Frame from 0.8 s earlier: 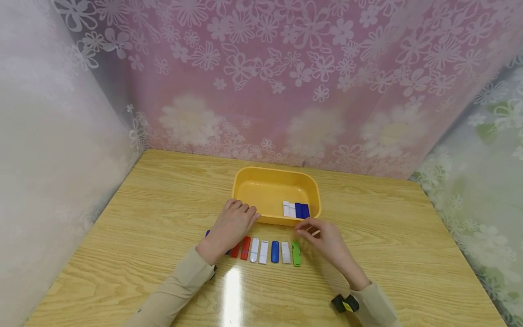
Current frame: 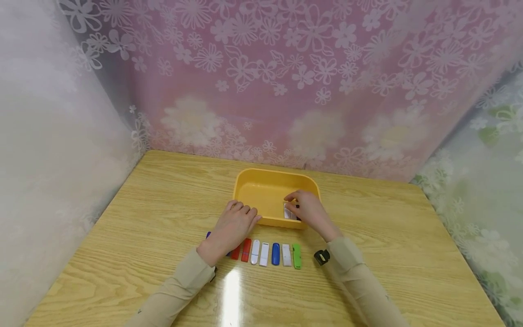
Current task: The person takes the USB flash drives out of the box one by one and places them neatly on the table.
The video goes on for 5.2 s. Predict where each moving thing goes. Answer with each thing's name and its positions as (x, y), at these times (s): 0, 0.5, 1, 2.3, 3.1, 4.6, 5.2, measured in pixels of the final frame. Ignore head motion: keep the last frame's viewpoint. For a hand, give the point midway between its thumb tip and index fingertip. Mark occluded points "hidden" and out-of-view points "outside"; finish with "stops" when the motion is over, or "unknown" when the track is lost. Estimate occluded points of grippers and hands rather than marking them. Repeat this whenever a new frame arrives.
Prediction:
white USB flash drive: (287, 212) (287, 214) (285, 211) (312, 241) (308, 255) stops
right hand: (291, 204) (290, 210) (289, 211) (315, 232) (310, 249) (307, 208) (295, 203)

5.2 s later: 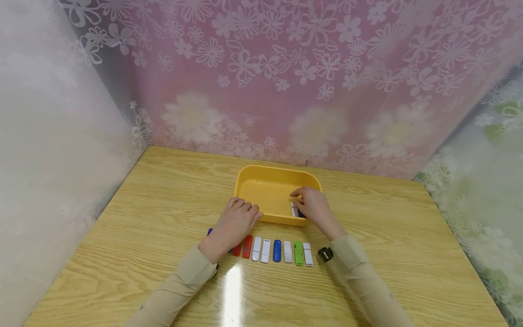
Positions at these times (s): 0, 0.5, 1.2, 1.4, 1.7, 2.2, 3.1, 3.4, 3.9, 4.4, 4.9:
white USB flash drive: (294, 210) (294, 209) (293, 206) (295, 200) (302, 199) (312, 222) (320, 254) stops
right hand: (297, 200) (295, 209) (296, 201) (298, 194) (306, 191) (317, 215) (323, 247) (322, 247) (325, 238) (319, 210) (304, 200)

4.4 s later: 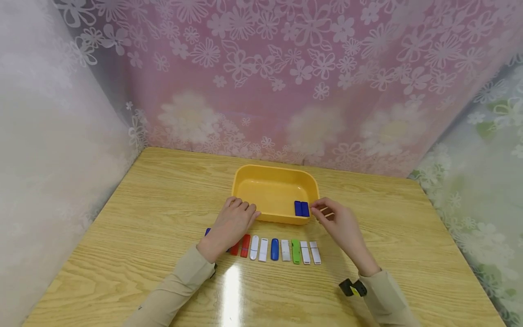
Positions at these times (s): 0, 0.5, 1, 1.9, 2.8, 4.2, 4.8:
dark blue USB flash drive: (297, 209) (297, 209) (296, 208) (287, 207) (297, 199) (326, 251) (324, 255)
right hand: (316, 208) (301, 199) (300, 202) (291, 208) (304, 191) (328, 244) (330, 232)

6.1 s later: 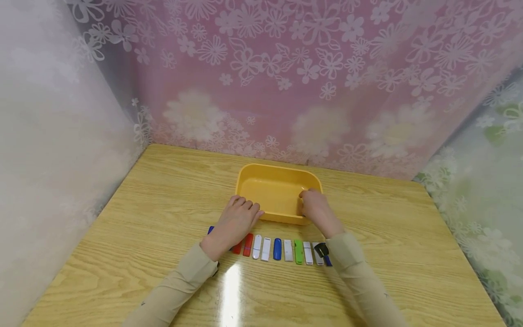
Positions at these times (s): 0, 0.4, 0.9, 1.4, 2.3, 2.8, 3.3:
dark blue USB flash drive: hidden (297, 205) (291, 201) (305, 198) (340, 249) (339, 253) (339, 253)
right hand: (307, 206) (300, 207) (295, 202) (309, 193) (341, 242) (342, 244) (340, 228)

